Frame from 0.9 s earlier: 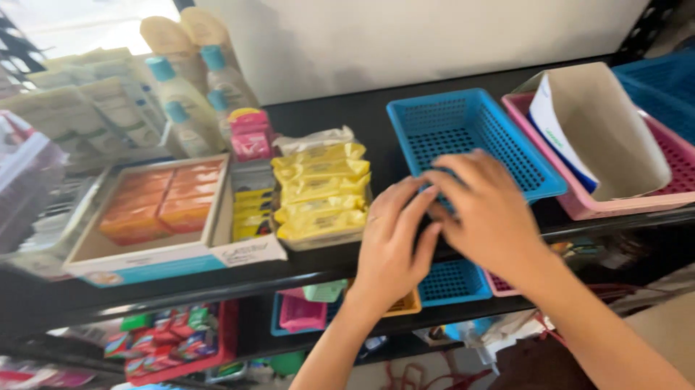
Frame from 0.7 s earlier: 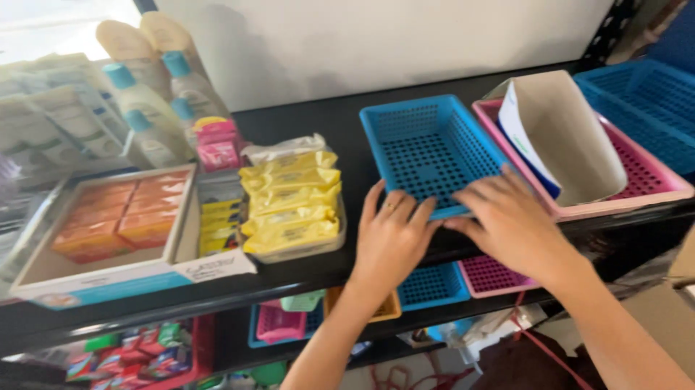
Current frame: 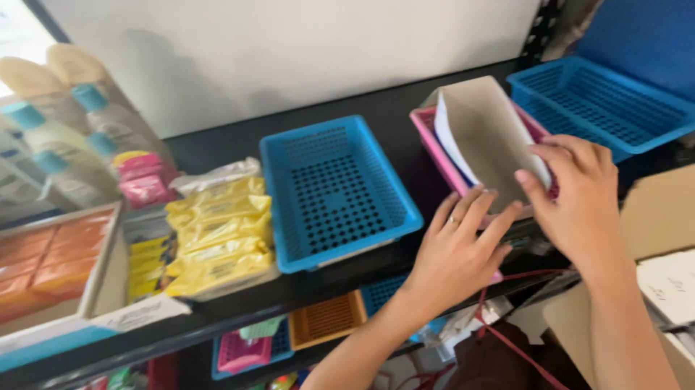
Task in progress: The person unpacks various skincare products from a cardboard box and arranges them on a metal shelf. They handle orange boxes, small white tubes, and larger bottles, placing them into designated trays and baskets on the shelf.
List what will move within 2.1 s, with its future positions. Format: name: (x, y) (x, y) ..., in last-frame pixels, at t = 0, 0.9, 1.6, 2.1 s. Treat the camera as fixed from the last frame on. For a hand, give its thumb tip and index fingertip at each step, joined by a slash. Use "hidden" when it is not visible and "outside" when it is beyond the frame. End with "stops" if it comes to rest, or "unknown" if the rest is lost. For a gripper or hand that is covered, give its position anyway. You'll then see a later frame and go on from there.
blue plastic basket: (338, 193) (338, 193) (338, 193) (363, 186)
pink basket holding an empty carton: (491, 160) (514, 149) (523, 153) (499, 157)
blue plastic basket: (603, 105) (610, 111) (589, 123) (599, 117)
left hand: (506, 248)/(517, 205) (532, 215)/(532, 184) (494, 228)/(486, 211) (450, 224)/(431, 192)
right hand: (518, 179)/(526, 153) (616, 173)/(613, 159) (591, 193)/(585, 177) (569, 199)/(557, 170)

